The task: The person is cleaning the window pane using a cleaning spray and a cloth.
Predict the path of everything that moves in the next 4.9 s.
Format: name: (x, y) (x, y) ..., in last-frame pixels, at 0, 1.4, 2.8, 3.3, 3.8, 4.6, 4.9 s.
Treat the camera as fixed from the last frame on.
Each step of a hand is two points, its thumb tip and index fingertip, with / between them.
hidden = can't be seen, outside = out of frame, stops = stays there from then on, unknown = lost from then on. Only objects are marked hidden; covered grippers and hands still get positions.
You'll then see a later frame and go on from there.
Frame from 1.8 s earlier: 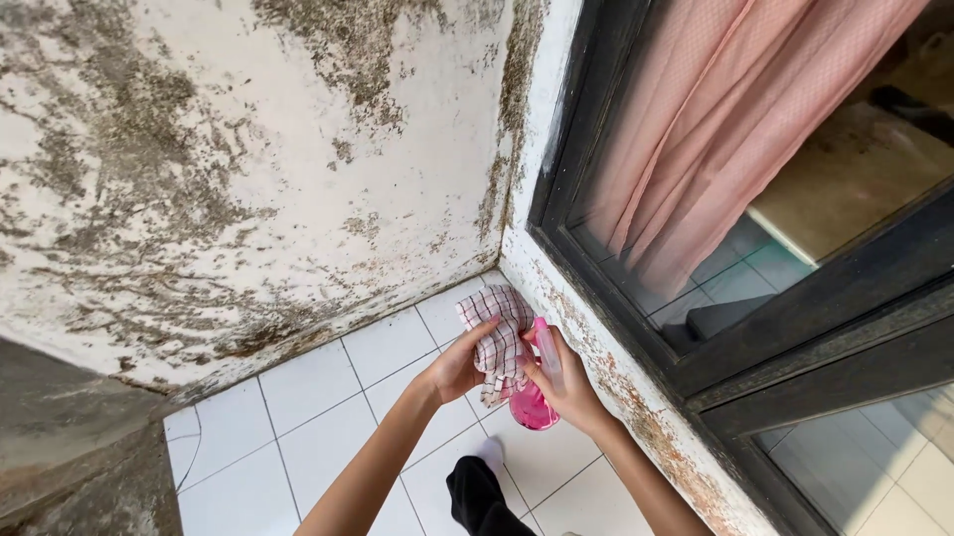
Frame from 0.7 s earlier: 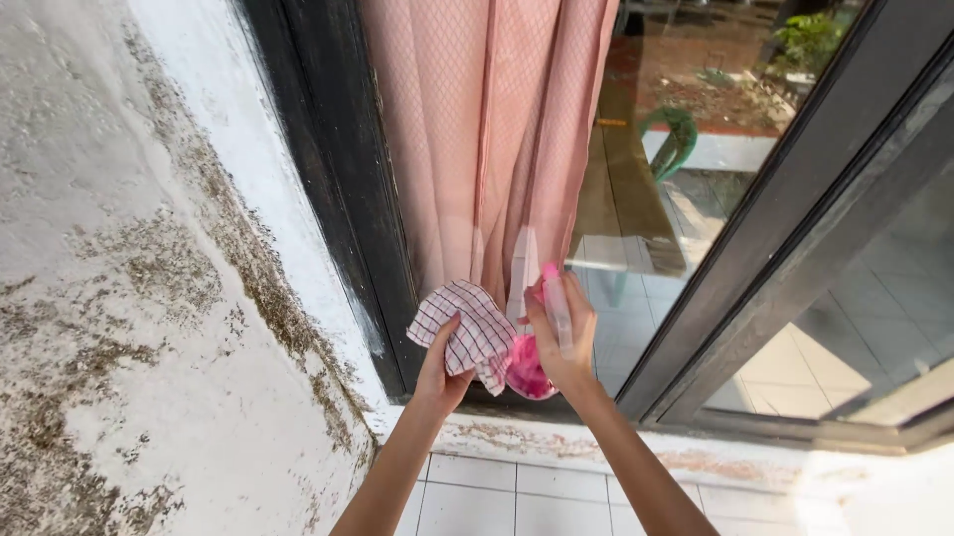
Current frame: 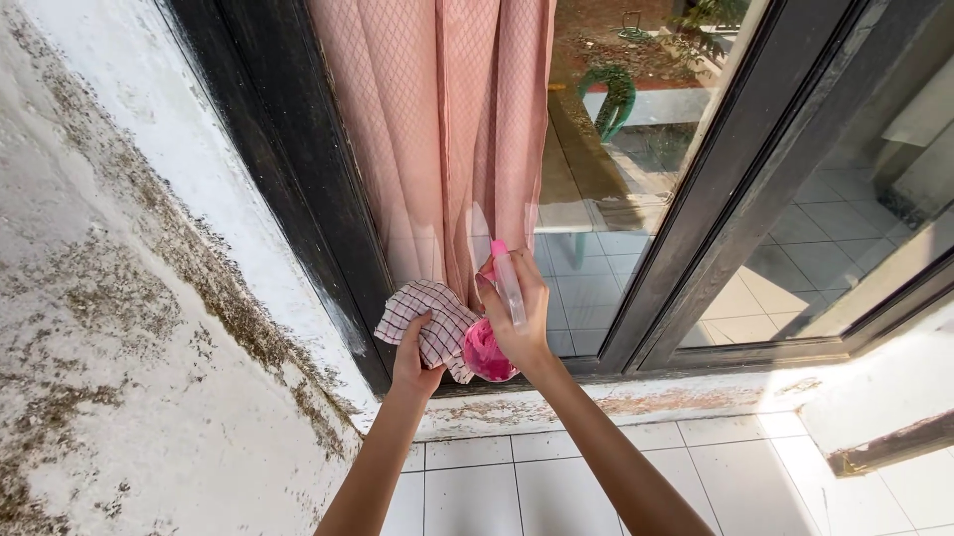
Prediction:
pink spray bottle: (493, 332) (532, 360) (556, 416) (525, 360) (493, 371) (481, 378) (474, 369)
pink and white checkered cloth: (428, 323) (452, 341) (485, 357) (516, 313) (503, 321) (528, 340) (520, 337)
left hand: (428, 314)/(437, 307) (446, 329)/(453, 327) (472, 349)/(439, 323) (539, 391)/(524, 319) (508, 371)/(496, 325) (504, 379)/(489, 328) (496, 356)/(476, 324)
right hand: (488, 281)/(489, 270) (530, 310)/(537, 308) (535, 372)/(545, 370) (496, 348)/(514, 323) (490, 384)/(508, 300) (553, 335)/(542, 324) (540, 330)/(521, 322)

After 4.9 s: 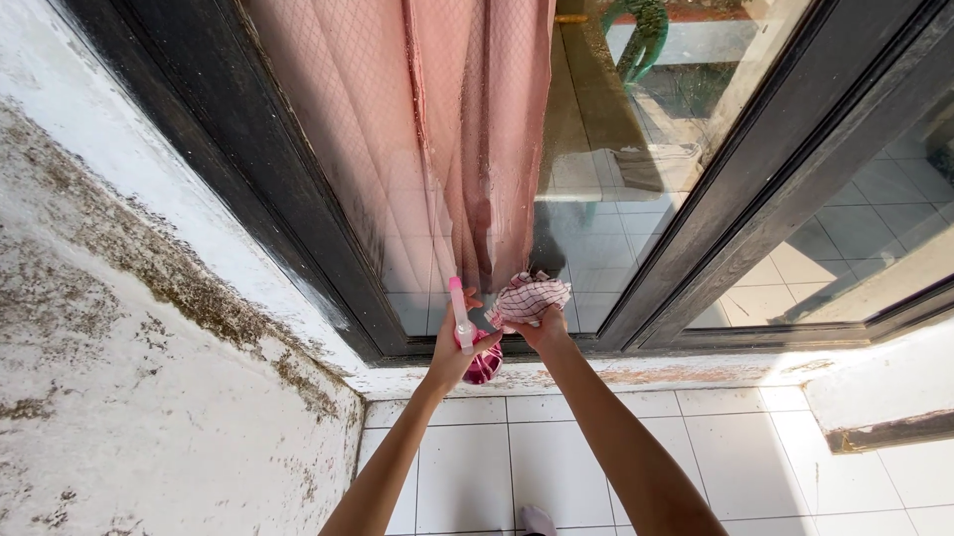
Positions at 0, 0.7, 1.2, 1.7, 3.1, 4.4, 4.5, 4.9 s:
pink spray bottle: (475, 348) (465, 325) (463, 281) (451, 235) (367, 211) (336, 34) (335, 47) (321, 65)
pink and white checkered cloth: (528, 301) (524, 286) (530, 189) (619, 15) (500, 184) outside outside outside
left hand: (501, 335)/(479, 296) (492, 318)/(460, 264) (501, 279)/(463, 206) (481, 211)/(429, 151) (364, 142)/(348, 100) outside outside outside
right hand: (550, 294)/(530, 284) (576, 275)/(539, 267) (605, 173)/(541, 168) outside (485, 225)/(456, 181) outside outside unknown

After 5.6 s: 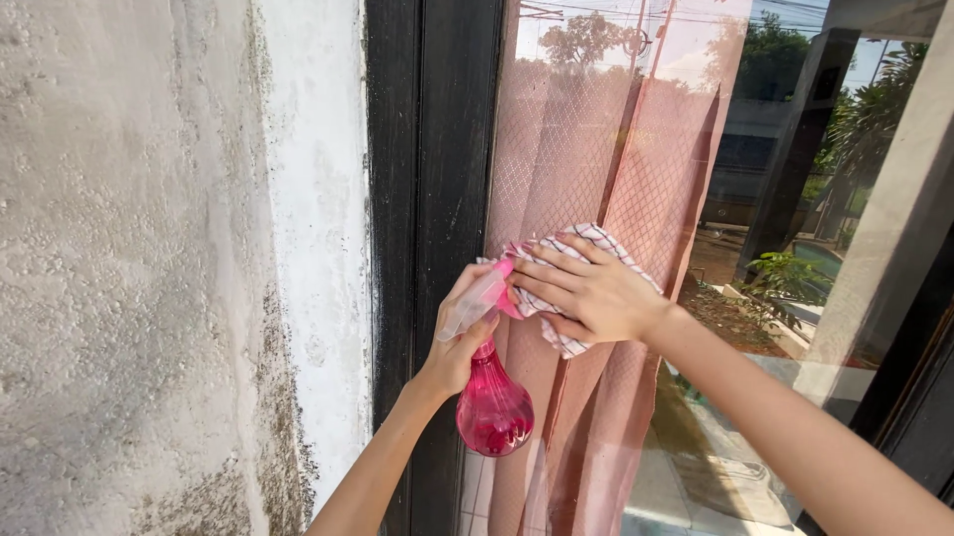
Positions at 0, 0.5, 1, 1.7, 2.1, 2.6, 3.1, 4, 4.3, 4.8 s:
pink spray bottle: (490, 381) (493, 375) (485, 371) (494, 371) (493, 373) (497, 375) (502, 375) (512, 377) stops
pink and white checkered cloth: (578, 286) (670, 159) (567, 286) (582, 190) (566, 284) (690, 209) (555, 245) (564, 225) (597, 290) (694, 182)
left hand: (495, 312)/(508, 284) (497, 309)/(505, 257) (492, 306)/(495, 250) (494, 302)/(505, 257) (500, 306)/(504, 276) (511, 316)/(525, 300) (505, 312)/(507, 272) (512, 311)/(522, 279) stops
right hand: (548, 318)/(520, 277) (634, 154)/(658, 87) (537, 307)/(522, 257) (548, 174)/(582, 118) (528, 297)/(524, 244) (648, 222)/(664, 161) (518, 272)/(507, 212) (522, 247)/(520, 186) (557, 312)/(543, 257) (657, 164)/(707, 104)

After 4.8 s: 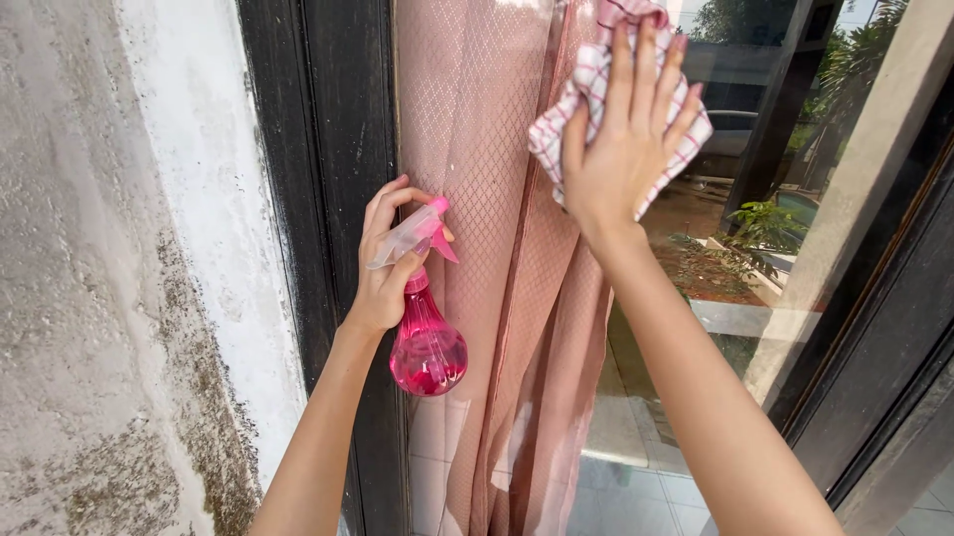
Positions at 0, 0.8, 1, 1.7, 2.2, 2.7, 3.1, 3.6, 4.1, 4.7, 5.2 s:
pink spray bottle: (425, 328) (419, 326) (419, 328) (423, 328) (438, 324) (531, 316) (529, 314) (527, 316) (532, 319) stops
pink and white checkered cloth: (620, 116) (560, 254) (626, 206) (563, 236) (695, 161) (696, 162) (656, 129) (716, 246) (716, 120) (751, 248) (694, 140)
left hand: (425, 254)/(442, 226) (422, 253)/(439, 226) (424, 253)/(441, 232) (429, 253)/(445, 231) (449, 253)/(461, 229) (533, 227)/(542, 178) (537, 229)/(558, 197) (544, 231)/(561, 211) (549, 235)/(561, 195) (545, 239)/(561, 208) (549, 239)/(564, 198)
right hand: (583, 97)/(631, 24) (529, 282)/(505, 228) (577, 227)/(574, 168) (522, 261)/(512, 198) (648, 170)/(685, 95) (653, 169)/(696, 93) (612, 134)/(662, 56) (663, 268)/(674, 207) (689, 115)/(750, 37) (701, 265)/(722, 203) (657, 140)/(710, 63)

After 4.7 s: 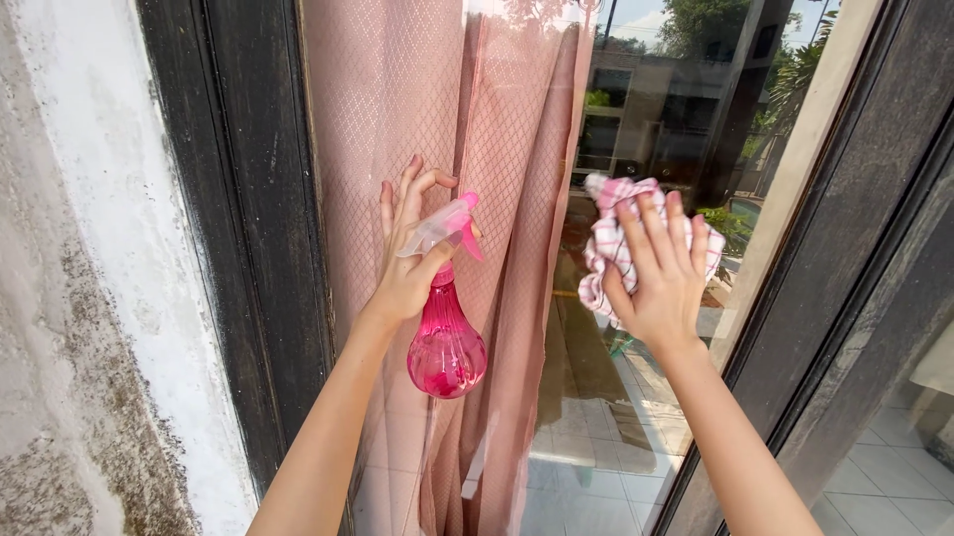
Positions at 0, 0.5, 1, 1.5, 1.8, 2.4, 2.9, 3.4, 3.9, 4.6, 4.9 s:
pink and white checkered cloth: (647, 247) (588, 147) (683, 258) (627, 146) (634, 243) (699, 110) (619, 249) (731, 146) (540, 208) (714, 179) (582, 155)
right hand: (606, 265)/(619, 206) (556, 148)/(593, 76) (643, 272)/(660, 216) (596, 149)/(640, 76) (599, 262)/(601, 199) (678, 84)/(744, 21) (584, 266)/(577, 209) (709, 125)/(776, 77) (501, 231)/(505, 160) (700, 172)/(757, 119) (553, 158)/(578, 87)

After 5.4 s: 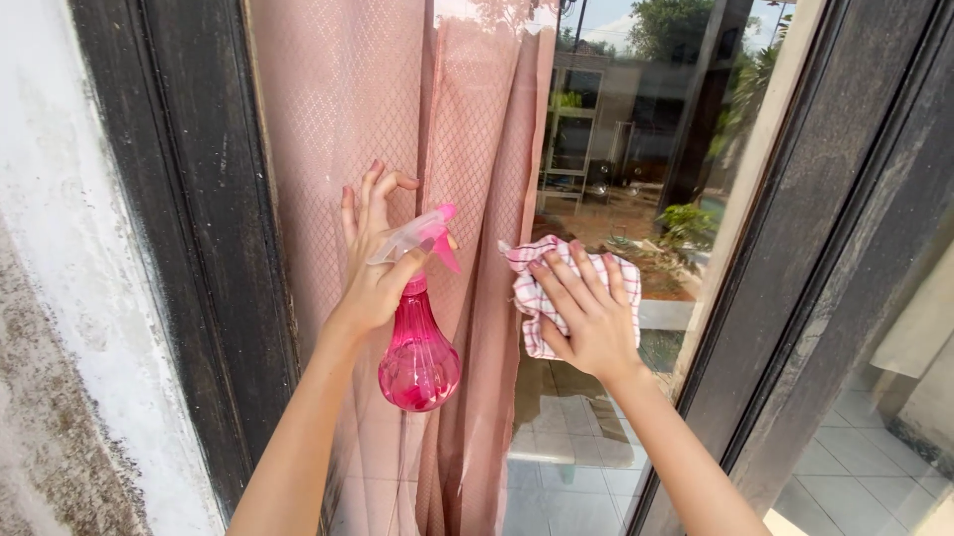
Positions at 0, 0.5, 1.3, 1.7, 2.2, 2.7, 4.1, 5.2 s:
pink spray bottle: (416, 338) (420, 335) (431, 330) (434, 333) (438, 334) (435, 337) (374, 516) (284, 501)
pink and white checkered cloth: (574, 295) (621, 237) (673, 309) (594, 239) (627, 371) (684, 272) (570, 348) (462, 358)
left hand: (428, 251)/(448, 227) (428, 248)/(452, 224) (434, 248)/(446, 217) (439, 246)/(449, 214) (441, 246)/(456, 228) (442, 248)/(455, 222) (381, 426)/(381, 413) (291, 417)/(301, 403)
right hand: (541, 315)/(537, 264) (601, 231)/(657, 188) (651, 316)/(698, 280) (576, 247)/(613, 194) (601, 388)/(592, 346) (670, 275)/(717, 234) (550, 358)/(571, 318) (439, 377)/(415, 353)

